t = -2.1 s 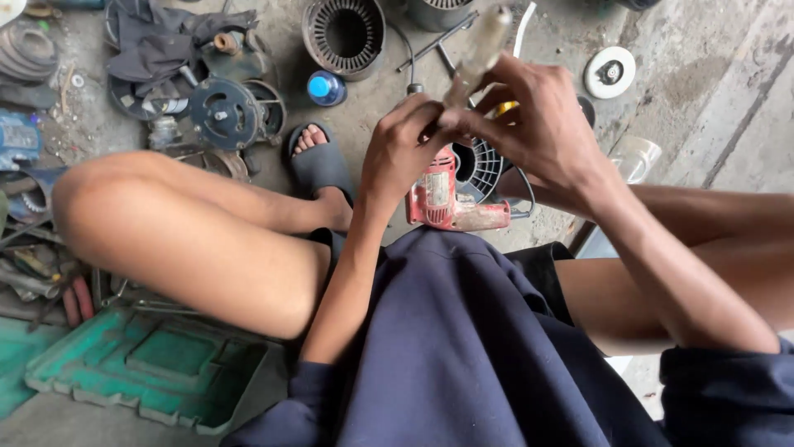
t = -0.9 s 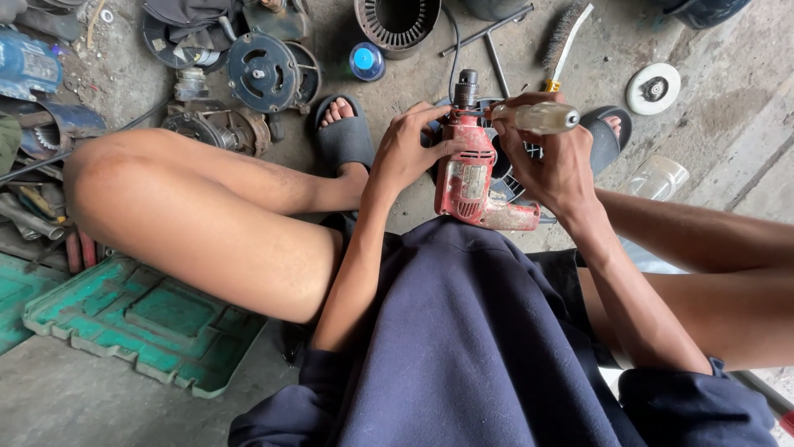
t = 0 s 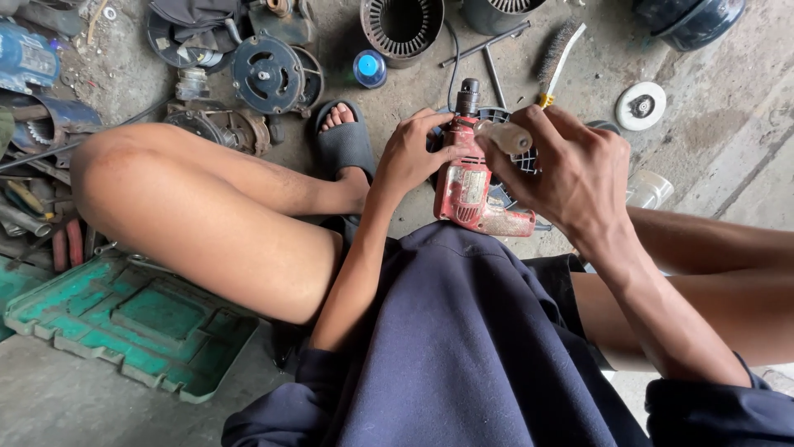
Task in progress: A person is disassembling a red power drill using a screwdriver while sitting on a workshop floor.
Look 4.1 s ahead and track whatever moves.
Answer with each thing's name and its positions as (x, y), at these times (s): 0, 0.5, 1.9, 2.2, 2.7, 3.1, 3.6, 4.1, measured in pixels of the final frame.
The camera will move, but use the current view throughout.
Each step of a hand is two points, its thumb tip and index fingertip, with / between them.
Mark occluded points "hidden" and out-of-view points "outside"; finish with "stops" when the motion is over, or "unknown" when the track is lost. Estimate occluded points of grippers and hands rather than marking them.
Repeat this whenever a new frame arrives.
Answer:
red power drill: (466, 180) (466, 179) (481, 173) (479, 162) stops
clear-handled screwdriver: (502, 137) (492, 131) (511, 136) (506, 143) (480, 117) (503, 110) (491, 121) (486, 117)
left hand: (466, 151)/(451, 118) (462, 152)/(454, 118) (497, 174)/(459, 117) (496, 171)/(456, 113) (498, 171)/(458, 113) (493, 163)/(452, 109) stops
right hand: (484, 135)/(520, 119) (496, 124)/(539, 155) (473, 100)/(495, 114) (543, 107)/(493, 147) (514, 130)/(503, 171) (539, 75)/(543, 119) (529, 159)/(481, 113) (485, 123)/(509, 101)

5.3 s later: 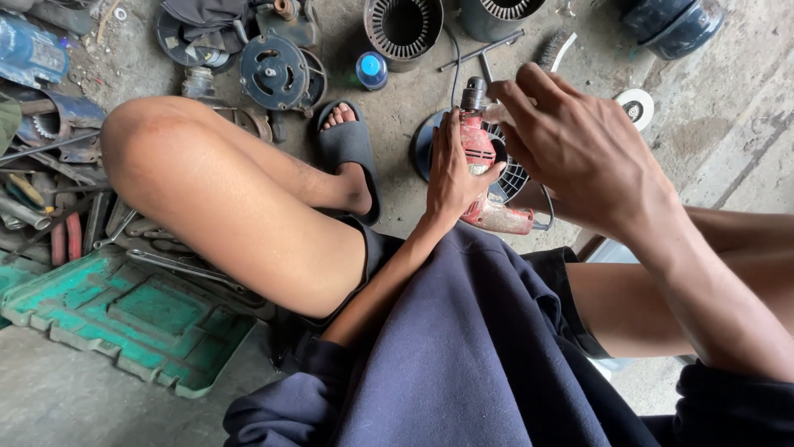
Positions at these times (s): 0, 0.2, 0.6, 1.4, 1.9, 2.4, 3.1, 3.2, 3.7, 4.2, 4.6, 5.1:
clear-handled screwdriver: (496, 112) (497, 112) (501, 121) (507, 113) (531, 105) (550, 116) (667, 92) (670, 94) (637, 108) (568, 119) (557, 118) (552, 120)
left hand: (502, 166)/(454, 109) (503, 166)/(453, 109) (511, 168)/(451, 109) (482, 128)/(468, 106) (468, 119)/(473, 108) (468, 115)/(480, 102) (474, 102)/(472, 105) (476, 102)/(472, 103) (470, 103)/(471, 105) (466, 120)/(474, 110) (462, 122)/(471, 110) (459, 122)/(466, 112)
right hand: (507, 127)/(515, 84) (496, 115)/(525, 93) (504, 125)/(506, 87) (502, 111)/(533, 94) (538, 122)/(502, 92) (559, 127)/(547, 94) (679, 107)/(689, 79) (676, 109)/(689, 79) (646, 124)/(653, 94) (568, 134)/(579, 107) (554, 132)/(568, 105) (550, 136)/(563, 106)

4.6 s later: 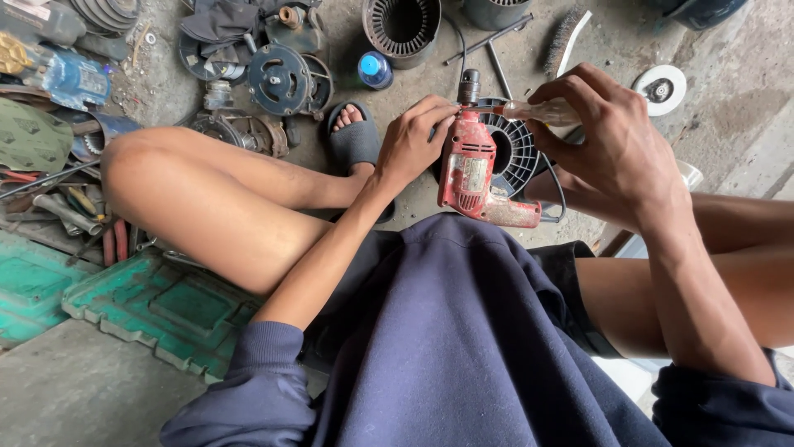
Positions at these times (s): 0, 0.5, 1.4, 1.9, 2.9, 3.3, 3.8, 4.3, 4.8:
clear-handled screwdriver: (533, 112) (527, 113) (485, 121) (479, 116) (499, 111) (488, 111) (506, 106) (624, 77) (635, 81)
left hand: (447, 121)/(456, 108) (446, 121)/(452, 110) (443, 120)/(450, 113) (445, 116)/(451, 110) (453, 110)/(460, 106) (451, 109)/(460, 102) (454, 106)/(461, 104) (453, 99)/(447, 108) (454, 114)/(448, 108)
right hand: (532, 126)/(543, 97) (527, 130)/(537, 99) (482, 134)/(492, 88) (488, 109)/(482, 68) (492, 126)/(508, 70) (499, 114)/(483, 86) (510, 109)/(516, 88) (633, 72)/(659, 54) (651, 76)/(672, 56)

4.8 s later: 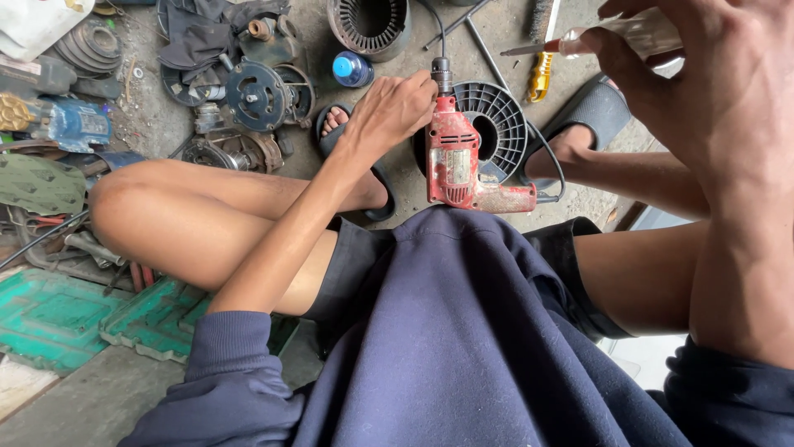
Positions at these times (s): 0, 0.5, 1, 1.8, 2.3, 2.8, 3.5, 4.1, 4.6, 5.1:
red power drill: (452, 159) (452, 159) (460, 162) (460, 162) (460, 162) (460, 162) (452, 154) (457, 157) (469, 150) (459, 150)
clear-handled screwdriver: (589, 42) (590, 42) (663, 26) (705, 351) (723, 337) (591, 86) (472, 134) (438, 139) (451, 151) (426, 155)
left hand: (426, 104)/(418, 100) (433, 102)/(423, 101) (479, 67)/(475, 66) (491, 90)/(497, 74) (503, 74)/(504, 62) (403, 23)/(394, 45) (460, 163)/(422, 114) (476, 164)/(433, 120) (499, 155)/(434, 112) (486, 154)/(435, 117)
right hand: (607, 34)/(623, 8) (608, 35)/(626, 10) (681, 19)/outside (533, 223)/(538, 214) (713, 310)/(712, 287) (607, 118)/(617, 72) (486, 147)/(483, 119) (451, 150)/(445, 131) (462, 162)/(480, 161) (431, 129)/(429, 142)

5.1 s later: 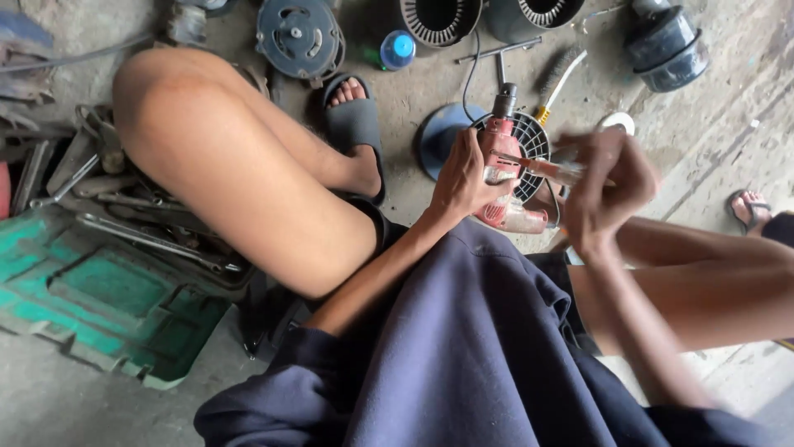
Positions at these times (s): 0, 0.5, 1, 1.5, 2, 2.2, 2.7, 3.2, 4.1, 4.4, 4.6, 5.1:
red power drill: (500, 171) (499, 162) (500, 173) (495, 172) (516, 185) (517, 196) (523, 205) (515, 212) (512, 210) (511, 210) stops
clear-handled screwdriver: (553, 171) (527, 155) (561, 175) (547, 168) (543, 171) (553, 162) hidden hidden hidden hidden hidden hidden
left hand: (515, 183)/(482, 133) (507, 190)/(480, 132) (512, 189)/(479, 138) (505, 186)/(477, 133) (502, 166)/(514, 147) (503, 160)/(511, 140) (506, 155)/(510, 160) (498, 155)/(496, 160) (505, 157)/(501, 159) (507, 159)/(504, 157) (500, 152)/(501, 148) (499, 155)/(498, 152)
right hand: (575, 151)/(561, 161) (596, 164)/(551, 198) (542, 161)/(586, 184) (556, 175)/(546, 157) (528, 192)/(548, 130) (552, 180)/(553, 144) (548, 172)/(547, 150) (541, 184)/(527, 171) (524, 184)/(544, 140) (539, 191)/(530, 169) (541, 186)/(531, 165) (548, 179)/(548, 156)

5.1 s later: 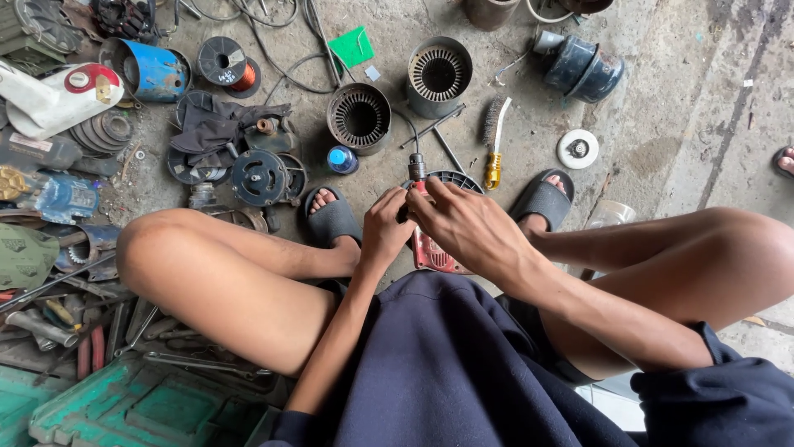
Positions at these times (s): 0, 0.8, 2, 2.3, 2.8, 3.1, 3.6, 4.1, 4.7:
red power drill: (429, 245) (424, 240) (435, 245) (434, 241) (430, 227) stops
clear-handled screwdriver: hidden (414, 212) (428, 216) (421, 215) (424, 200) (439, 197) (449, 201) (442, 195) (440, 185)
right hand: (426, 216)/(421, 199) (422, 226)/(424, 196) (430, 232)/(426, 194) (439, 232)/(423, 191) (428, 215)/(427, 187) (452, 211)/(441, 184) (460, 211)/(448, 187) (456, 208)/(448, 180) (440, 194)/(448, 167)

